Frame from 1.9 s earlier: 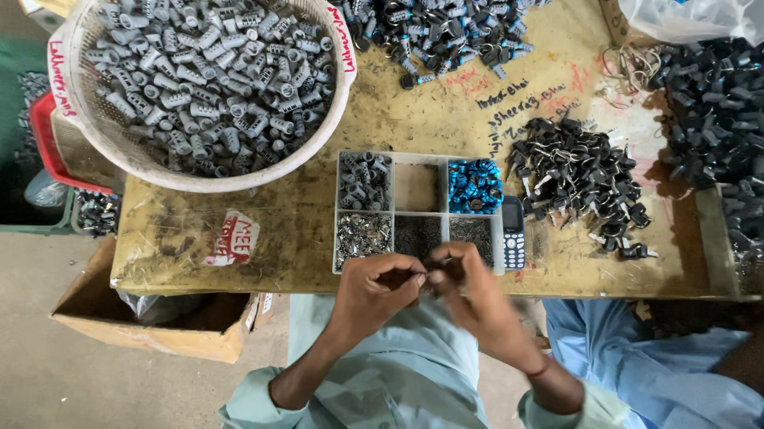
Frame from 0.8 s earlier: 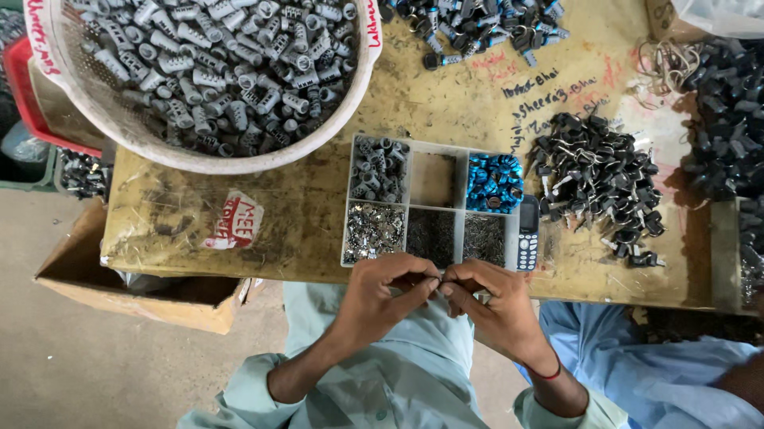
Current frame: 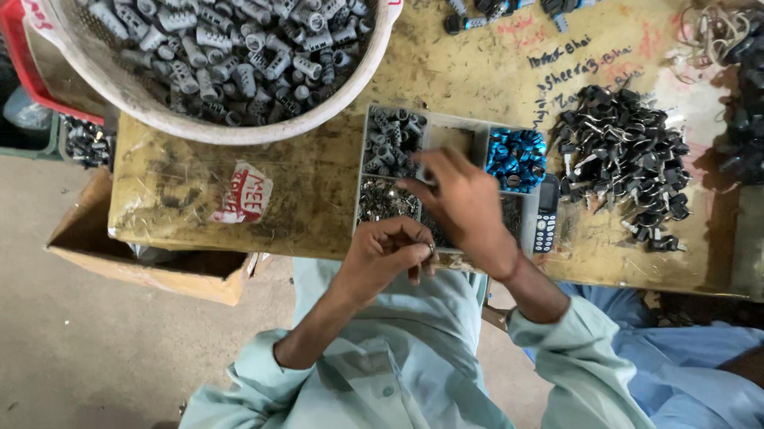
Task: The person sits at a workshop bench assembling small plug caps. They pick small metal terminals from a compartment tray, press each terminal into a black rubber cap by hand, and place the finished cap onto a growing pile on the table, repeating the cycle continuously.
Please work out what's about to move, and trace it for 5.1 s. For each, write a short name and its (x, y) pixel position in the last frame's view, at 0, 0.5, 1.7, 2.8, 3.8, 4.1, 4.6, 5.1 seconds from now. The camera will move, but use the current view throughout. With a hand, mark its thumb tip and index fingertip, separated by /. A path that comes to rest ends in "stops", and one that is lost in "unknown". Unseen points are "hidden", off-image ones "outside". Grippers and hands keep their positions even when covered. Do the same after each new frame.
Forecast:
grey lock cylinder: hidden (440, 249) (436, 258) (445, 288) (454, 274) (454, 265) (454, 267) (456, 257)
left hand: (422, 248)/(428, 248) (420, 252)/(420, 251) (428, 257)/(420, 258) (435, 292)/(421, 291) (445, 278)/(443, 259) (441, 274)/(445, 262) (445, 271)/(448, 265) (430, 282)/(454, 265)
right hand: (415, 185)/(425, 168) (447, 261)/(444, 237) (469, 273)/(440, 248) (458, 287)/(451, 273) (458, 284)/(455, 254) (523, 210)/(514, 196) (529, 188)/(532, 180) (487, 257)/(485, 235)

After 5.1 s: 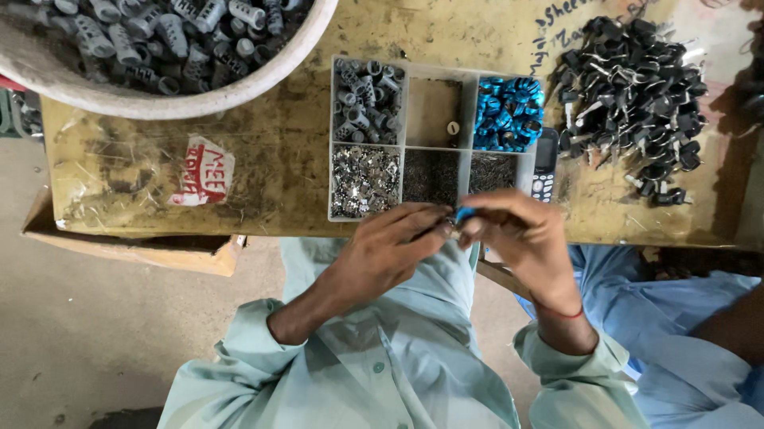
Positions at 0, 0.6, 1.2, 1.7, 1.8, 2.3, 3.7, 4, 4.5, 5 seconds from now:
grey lock cylinder: (445, 223) (438, 240) (417, 224) (429, 216) (427, 215) (429, 213) (436, 247) (491, 221) (592, 173) (592, 173)
blue metal cap: (464, 216) (445, 242) (426, 223) (439, 218) (437, 216) (439, 215) (445, 249) (495, 227) (587, 188) (587, 188)
black-headed key: hidden hidden hidden hidden hidden hidden (462, 252) (505, 234) (577, 205) (577, 205)
left hand: (419, 249)/(443, 232) (439, 254)/(446, 228) (426, 230)/(430, 209) (437, 225)/(449, 203) (436, 225)/(447, 203) (435, 226)/(447, 203) (439, 261)/(447, 226) (366, 201)/(363, 189) (354, 200)/(344, 194) (373, 210)/(378, 195)
right hand: (480, 220)/(477, 196) (446, 239)/(441, 212) (502, 118)/(510, 98) (595, 147)/(598, 134) (593, 154)/(598, 145) (568, 176)/(585, 156) (483, 259)/(483, 212) (578, 202)/(600, 168) (427, 189)/(431, 175) (434, 191)/(434, 185)

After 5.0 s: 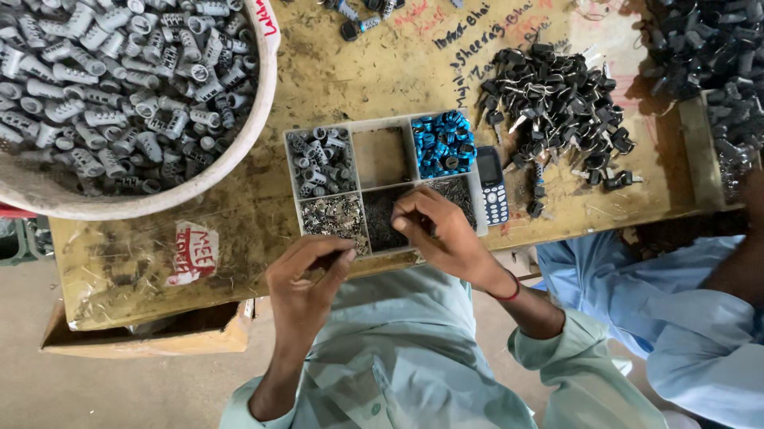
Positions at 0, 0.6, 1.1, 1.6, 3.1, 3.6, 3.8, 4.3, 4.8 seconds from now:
grey lock cylinder: hidden hidden hidden hidden hidden (359, 168) (364, 179) (378, 211) (394, 245)
small metal terminal: (355, 248) (390, 249) (396, 252) (390, 246) (401, 261) (395, 253) (399, 248) (392, 245) (390, 252)
left hand: (347, 254)/(348, 240) (381, 260)/(382, 249) (389, 258)/(390, 253) (388, 248)/(385, 242) (395, 265)/(400, 261) (387, 257)/(391, 254) (389, 251)/(394, 249) (385, 248)/(387, 245) (385, 258)/(382, 260)
right hand: (398, 225)/(397, 219) (398, 249)/(388, 254) (400, 249)/(396, 228) (458, 221)/(459, 205) (415, 253)/(409, 238) (360, 166)/(363, 155) (369, 169)/(369, 156) (413, 226)/(386, 202) (422, 253)/(395, 239)

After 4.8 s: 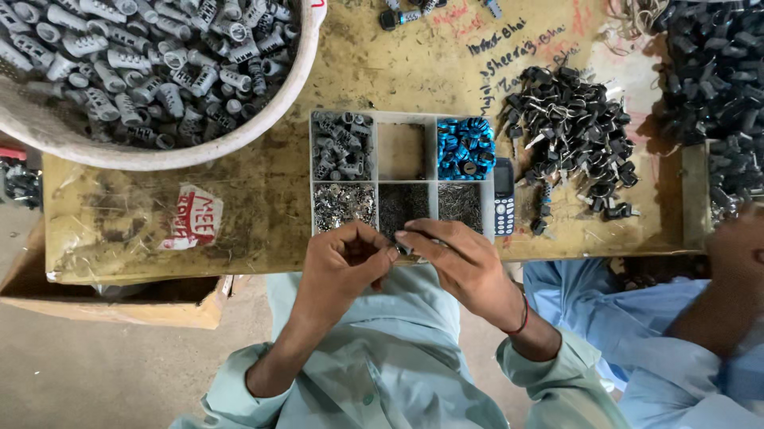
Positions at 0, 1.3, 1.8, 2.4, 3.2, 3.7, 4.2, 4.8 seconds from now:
grey lock cylinder: (402, 242) (400, 255) (410, 252) (412, 258) (408, 255) (404, 237) (406, 230) (415, 250)
blue metal cap: hidden hidden hidden hidden hidden hidden (492, 177) (423, 249)
left hand: (390, 254)/(386, 256) (382, 256)/(380, 260) (395, 253)/(391, 257) (402, 262)/(389, 266) (399, 257)/(391, 257) (399, 244)/(398, 233) (400, 237)/(399, 234) (401, 276)/(409, 262)
right hand: (427, 254)/(406, 236) (411, 261)/(407, 241) (421, 250)/(417, 236) (433, 257)/(419, 246) (429, 256)/(415, 243) (475, 181)/(472, 172) (494, 162)/(491, 158) (434, 249)/(430, 242)

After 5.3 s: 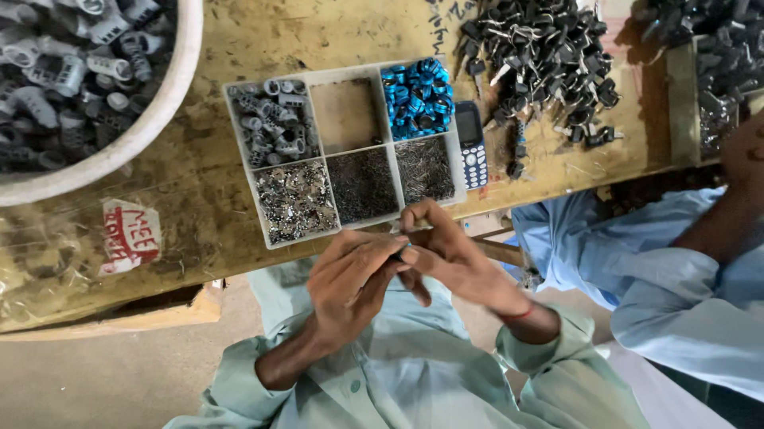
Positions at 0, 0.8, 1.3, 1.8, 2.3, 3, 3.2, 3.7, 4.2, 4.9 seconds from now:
grey lock cylinder: (521, 137) (435, 176) (377, 198) hidden hidden hidden hidden hidden hidden hidden
black-headed key: (514, 169) (431, 209) (396, 202) hidden hidden hidden hidden hidden hidden hidden
grey lock cylinder: (396, 248) (391, 239) (379, 227) hidden hidden hidden hidden hidden hidden hidden
blue metal cap: (402, 251) (400, 236) (394, 227) hidden hidden hidden hidden hidden hidden hidden
black-headed key: hidden (429, 223) (412, 221) hidden hidden hidden hidden hidden hidden hidden
left hand: (399, 258)/(396, 238) (393, 243)/(389, 220) (388, 240)/(381, 214) (317, 226)/(317, 215) (310, 208)/(302, 207) (355, 207)/(360, 188) (348, 197)/(355, 186) (360, 202)/(365, 186) (362, 211)/(362, 193) (363, 217)/(363, 208)
right hand: (413, 256)/(410, 229) (432, 211)/(468, 196) (399, 255)/(413, 210) (403, 175)/(415, 146) (377, 189)/(372, 173) (389, 165)/(384, 170) (384, 171)/(379, 175) (381, 191)/(370, 192) (376, 200)/(364, 198) (416, 190)/(412, 181)

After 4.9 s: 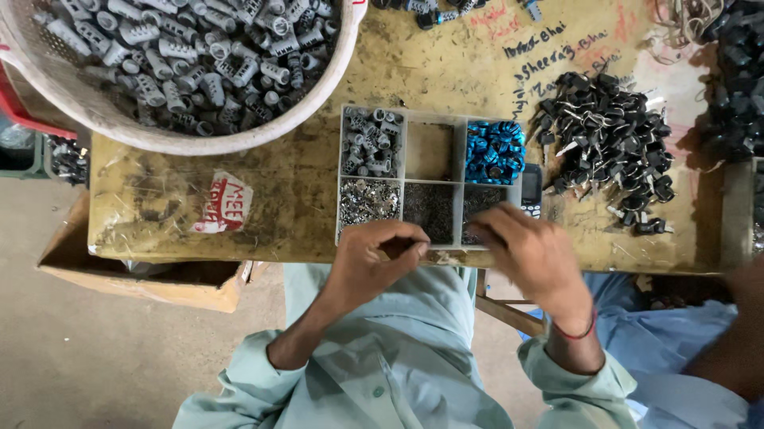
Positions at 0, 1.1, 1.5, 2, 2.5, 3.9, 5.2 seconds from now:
left hand: (421, 247)/(423, 239) (425, 240)/(432, 240) (423, 250)/(429, 244) (419, 247)/(428, 245) (424, 258)/(428, 254) (417, 253)/(412, 255) (422, 264)/(422, 250)
right hand: (473, 236)/(471, 227) (444, 250)/(452, 242) (440, 254)/(451, 248) (439, 256)/(448, 246) (444, 255)/(452, 245) (444, 242)/(429, 228) (480, 200)/(479, 188)

